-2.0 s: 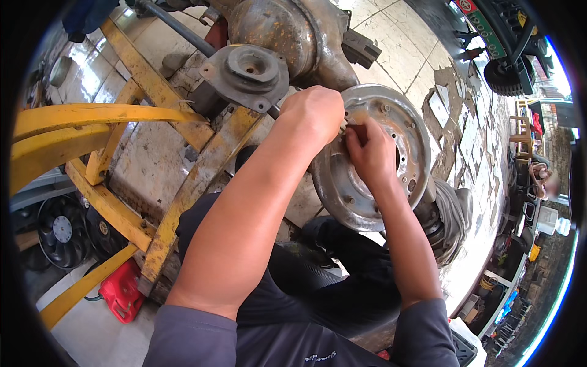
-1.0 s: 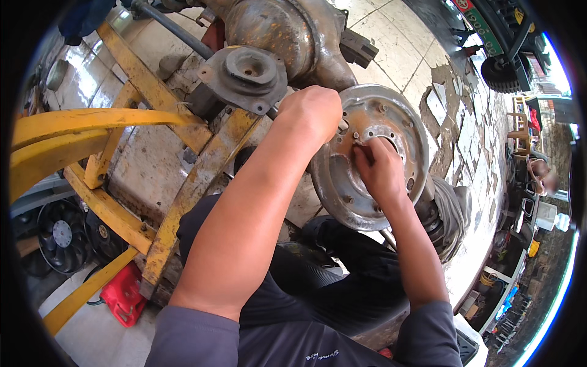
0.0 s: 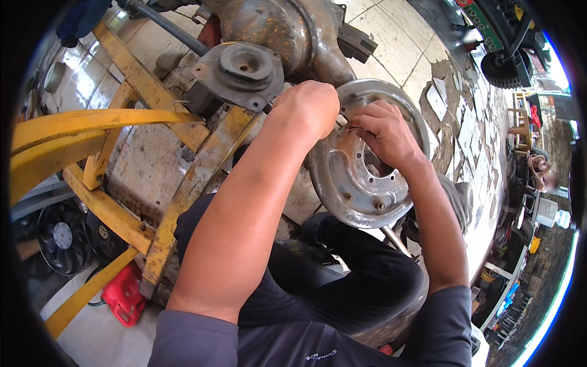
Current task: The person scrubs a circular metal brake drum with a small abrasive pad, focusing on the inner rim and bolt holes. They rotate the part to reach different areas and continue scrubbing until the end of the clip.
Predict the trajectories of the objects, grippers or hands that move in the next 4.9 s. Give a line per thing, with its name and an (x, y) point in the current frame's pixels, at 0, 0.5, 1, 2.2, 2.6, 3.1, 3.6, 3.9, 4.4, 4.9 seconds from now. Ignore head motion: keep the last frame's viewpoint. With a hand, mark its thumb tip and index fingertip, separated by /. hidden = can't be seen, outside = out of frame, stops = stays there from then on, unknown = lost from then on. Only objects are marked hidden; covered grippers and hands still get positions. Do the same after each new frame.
small piece of sandpaper: (353, 128) (347, 133) (350, 127) (361, 119) (348, 129) (347, 129) (350, 130) (350, 126) stops
right hand: (357, 133)/(351, 126) (351, 137)/(345, 129) (357, 131)/(349, 123) (365, 124)/(360, 115) (361, 128)/(354, 121) (355, 130)/(349, 125) (355, 133)/(351, 126) (359, 129)/(353, 121) (361, 126)/(356, 119) (364, 128)/(360, 122)

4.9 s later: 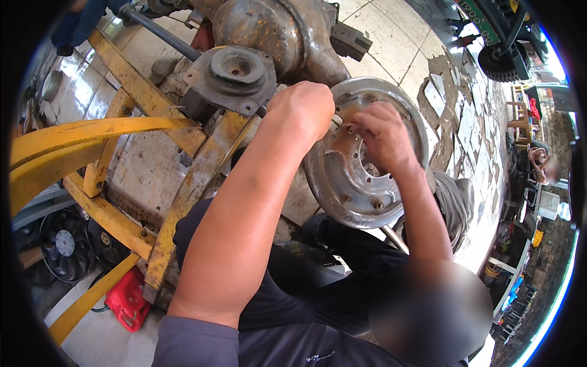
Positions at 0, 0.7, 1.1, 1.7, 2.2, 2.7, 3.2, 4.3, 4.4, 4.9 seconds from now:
small piece of sandpaper: (349, 125) (347, 126) (361, 116) (347, 128) (344, 126) (343, 125) (344, 123) (363, 126) (356, 119) (364, 126)
right hand: (361, 127)/(356, 122) (359, 128)/(357, 120) (367, 121)/(364, 112) (358, 127)/(353, 121) (350, 129)/(346, 122) (357, 125)/(351, 118) (354, 127)/(349, 121) (362, 131)/(362, 123) (358, 127)/(358, 120) (363, 131)/(362, 123)

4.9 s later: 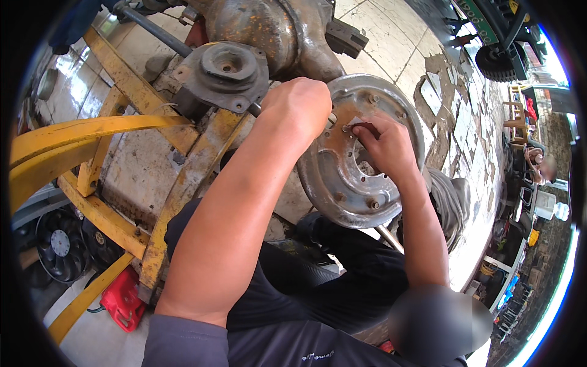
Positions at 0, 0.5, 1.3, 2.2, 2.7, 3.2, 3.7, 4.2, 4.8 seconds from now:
small piece of sandpaper: (358, 123) (352, 114) (359, 125) (360, 122) (357, 122) (354, 132) (350, 122) (353, 138) (348, 128)
right hand: (357, 128)/(356, 121) (353, 122)/(355, 119) (346, 127)/(352, 133) (347, 123)/(353, 128) (345, 123)/(351, 128) (344, 132)/(351, 138) (342, 125)/(348, 128) (342, 141)/(347, 144) (341, 134)/(348, 137)

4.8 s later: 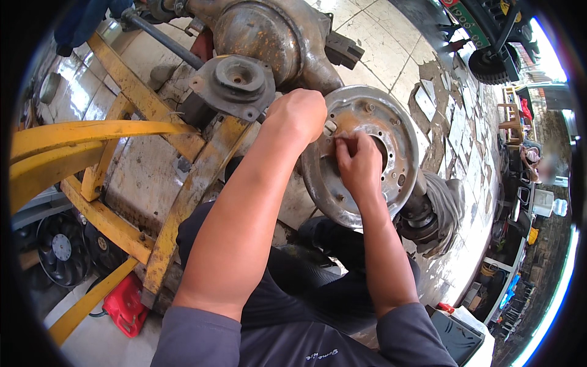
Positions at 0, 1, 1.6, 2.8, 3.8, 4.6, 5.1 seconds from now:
small piece of sandpaper: (347, 137) (415, 171) (397, 183) stops
grey cloth rag: (444, 213) (444, 213) (446, 204) (406, 165) (412, 163) (417, 168) (403, 158)
left hand: (305, 123)/(305, 122) (299, 114)/(296, 117) (294, 116)/(298, 114) (298, 123)/(300, 123) stops
right hand: (341, 143)/(348, 145) (397, 176)/(407, 163) (426, 212)/(434, 183) (334, 164)/(328, 149) (377, 120)/(377, 105) (370, 119)/(369, 104) (340, 147)/(334, 133)

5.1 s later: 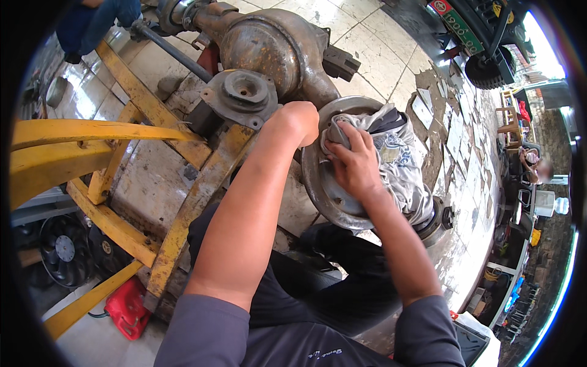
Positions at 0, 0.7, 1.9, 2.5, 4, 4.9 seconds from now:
small piece of sandpaper: (392, 185) (392, 185) (392, 185) (392, 185) (387, 166) (356, 140)
grey cloth rag: (396, 161) (401, 162) (395, 166) (443, 172) (441, 211) (441, 211)
right hand: (339, 153)/(332, 141) (363, 164)/(355, 152) (350, 180)/(340, 169) (476, 153)/(475, 142) (387, 185)/(391, 181) (355, 151)/(357, 134)

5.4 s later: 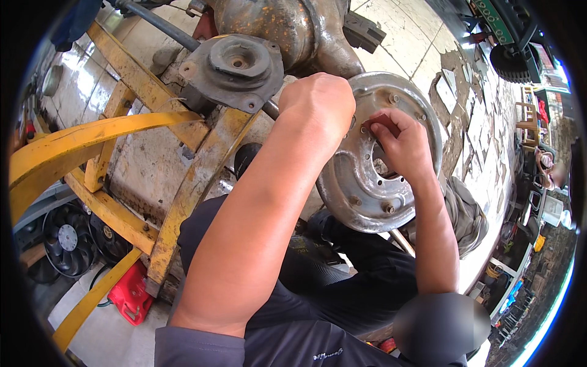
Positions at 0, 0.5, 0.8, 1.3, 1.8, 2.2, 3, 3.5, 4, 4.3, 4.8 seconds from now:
small piece of sandpaper: (374, 123) (363, 113) (359, 114) (375, 123) (350, 113) (366, 120) (366, 126) (370, 120) (360, 110) (355, 108) (373, 122)
left hand: (322, 116)/(321, 116) (317, 112)/(314, 112) (312, 110)/(312, 110) (312, 109)/(313, 110) (314, 110)/(313, 109) stops
right hand: (374, 126)/(370, 117) (367, 121)/(361, 111) (366, 120)/(361, 111) (370, 124)/(365, 114) (361, 120)/(354, 108) (371, 123)/(365, 112) (367, 124)/(363, 115) (376, 119)/(370, 109) (365, 115)/(361, 107) (362, 113)/(357, 104) (371, 123)/(366, 113)

